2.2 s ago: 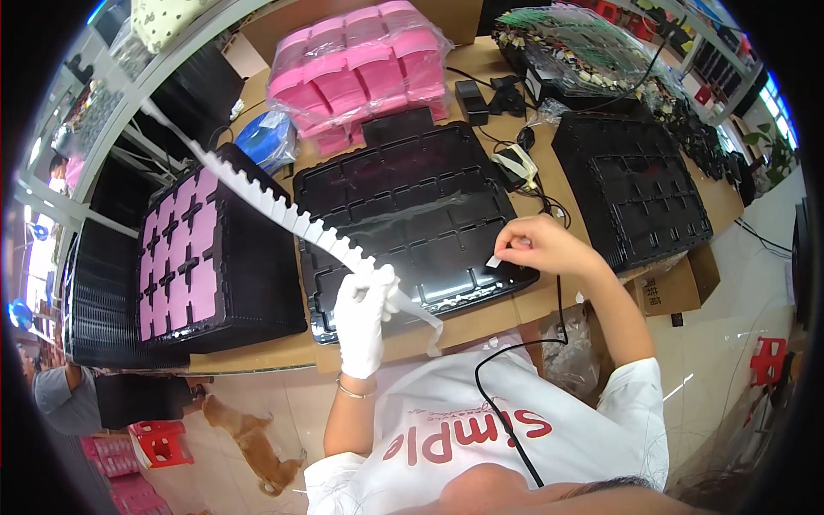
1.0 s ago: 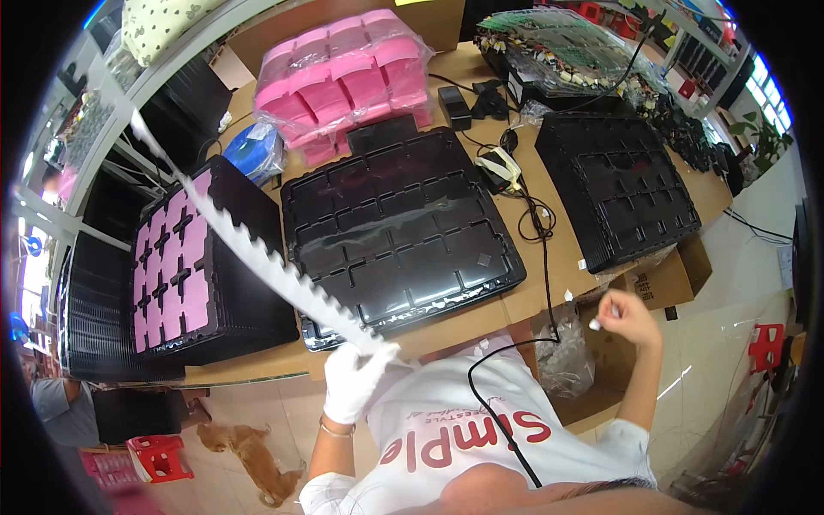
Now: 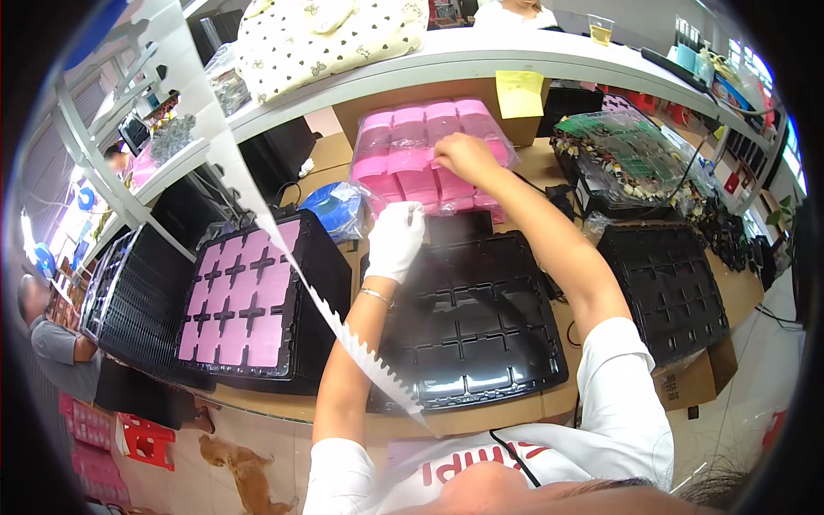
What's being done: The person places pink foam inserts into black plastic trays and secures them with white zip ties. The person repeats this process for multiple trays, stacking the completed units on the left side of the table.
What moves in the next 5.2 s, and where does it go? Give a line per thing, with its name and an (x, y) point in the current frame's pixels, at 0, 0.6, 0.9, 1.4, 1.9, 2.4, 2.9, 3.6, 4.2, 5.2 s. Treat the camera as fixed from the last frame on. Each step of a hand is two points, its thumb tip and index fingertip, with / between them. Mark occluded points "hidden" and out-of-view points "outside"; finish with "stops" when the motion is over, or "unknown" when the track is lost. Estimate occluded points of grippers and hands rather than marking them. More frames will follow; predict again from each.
pink foam insert sheet: (425, 161) (433, 195) (439, 212) (451, 294) (455, 314) stops
left hand: (420, 213)/(416, 208) (427, 199)/(425, 191) (343, 247)/(377, 242) (381, 358)/(365, 340) (365, 364)/(357, 357) (409, 294)/(400, 275) (410, 294)/(400, 277) (411, 299)/(402, 277) (413, 298)/(404, 277) (401, 317)/(404, 305)
right hand: (439, 161)/(437, 153) (467, 233)/(479, 197) (504, 243)/(500, 238) (532, 340)/(543, 312) (546, 335)/(556, 313) (508, 266)/(500, 252) (509, 251)/(506, 247) (520, 234)/(513, 231) (502, 244)/(507, 236) (516, 299)/(512, 294)

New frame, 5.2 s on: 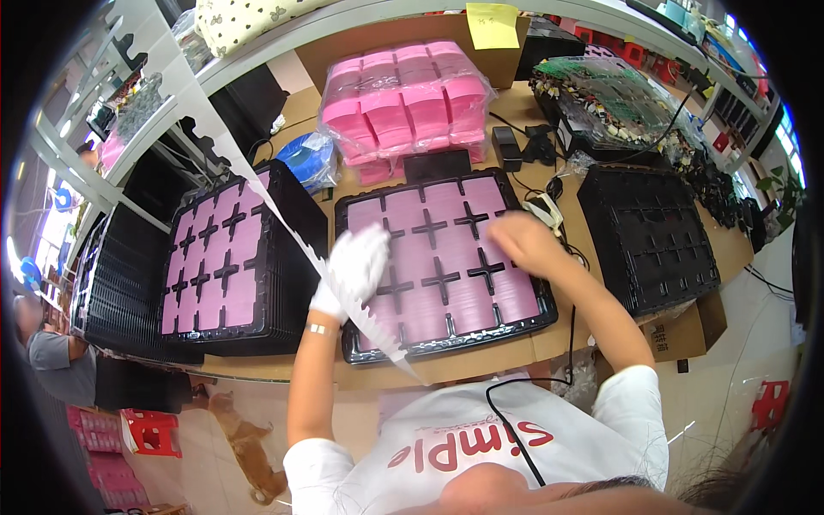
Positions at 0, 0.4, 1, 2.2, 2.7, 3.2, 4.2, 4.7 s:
long white strip of adhesive tabs: (286, 225) (286, 225) (286, 225) (286, 225) (286, 225) (303, 252) (302, 234) (299, 234)
pink foam insert sheet: (435, 255) (435, 255) (436, 244) (207, 254) (213, 251) stops
black plastic tray: (438, 265) (438, 265) (438, 260) (213, 261) (218, 257) stops
small white adhesive tab: hidden hidden hidden hidden hidden (399, 331) (372, 217) hidden
left hand: (380, 261)/(383, 248) (375, 342)/(372, 338) (349, 319)/(343, 314) (279, 317)/(260, 281) (305, 336)/(297, 313) (384, 318)/(380, 309) (365, 298)/(366, 301) (366, 300)/(367, 300)
right hand: (499, 238)/(496, 234) (534, 319)/(524, 301) (544, 306)/(546, 262) (538, 318)/(529, 273) (487, 318)/(480, 298) (411, 343)/(411, 333) (372, 212)/(379, 206) (368, 225)/(372, 221)

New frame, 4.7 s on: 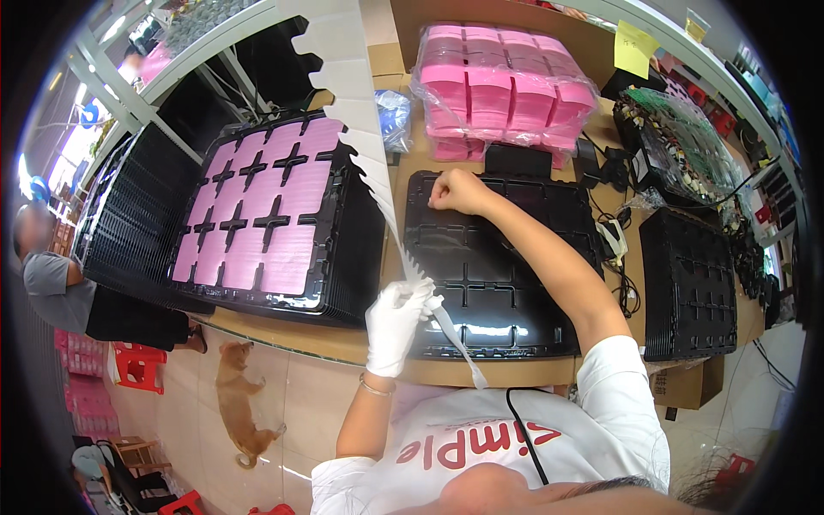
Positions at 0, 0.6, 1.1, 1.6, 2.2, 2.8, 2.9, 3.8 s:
long white strip of adhesive tabs: (385, 203) (419, 222) (405, 197) (384, 217) (342, 227) (395, 242) (396, 244) (396, 261)
small white adhesive tab: hidden (461, 305) (564, 198) (549, 276) hidden hidden hidden hidden
left hand: (428, 288)/(428, 288) (453, 289)/(451, 282) (455, 288)/(453, 286) (440, 306)/(433, 296) (404, 322)/(404, 331) (410, 322)/(407, 330) (408, 320)/(407, 330) (444, 328)/(448, 317)
right hand: (433, 204)/(437, 201) (472, 312)/(476, 303) (570, 197)/(574, 197) (557, 255)/(546, 266) (458, 335)/(443, 327) (464, 340)/(444, 333) (463, 338)/(440, 331) (472, 343)/(469, 349)

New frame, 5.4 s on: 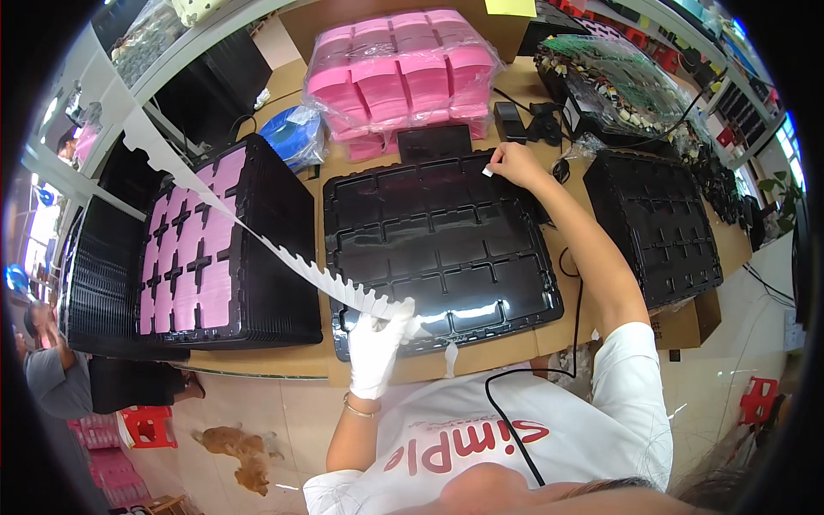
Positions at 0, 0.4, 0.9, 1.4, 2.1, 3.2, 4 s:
long white strip of adhesive tabs: (266, 242) (270, 238) (268, 234) (305, 221) (301, 235) (427, 200) (408, 184)
small white adhesive tab: (488, 171) (488, 171) (496, 167) (490, 321) hidden hidden hidden
small white adhesive tab: hidden hidden hidden (448, 330) (521, 294) (609, 378) hidden
left hand: (408, 306)/(403, 307) (409, 308)/(403, 305) (410, 303)/(406, 302) (442, 311)/(432, 301) (450, 299)/(440, 302) (453, 370)/(447, 370) (428, 411)/(411, 387)
right hand: (489, 168)/(497, 167) (488, 168)/(496, 167) (503, 167)/(501, 167) (458, 326)/(458, 320) (525, 289)/(532, 286) (607, 373)/(614, 370) (604, 272)/(607, 275)

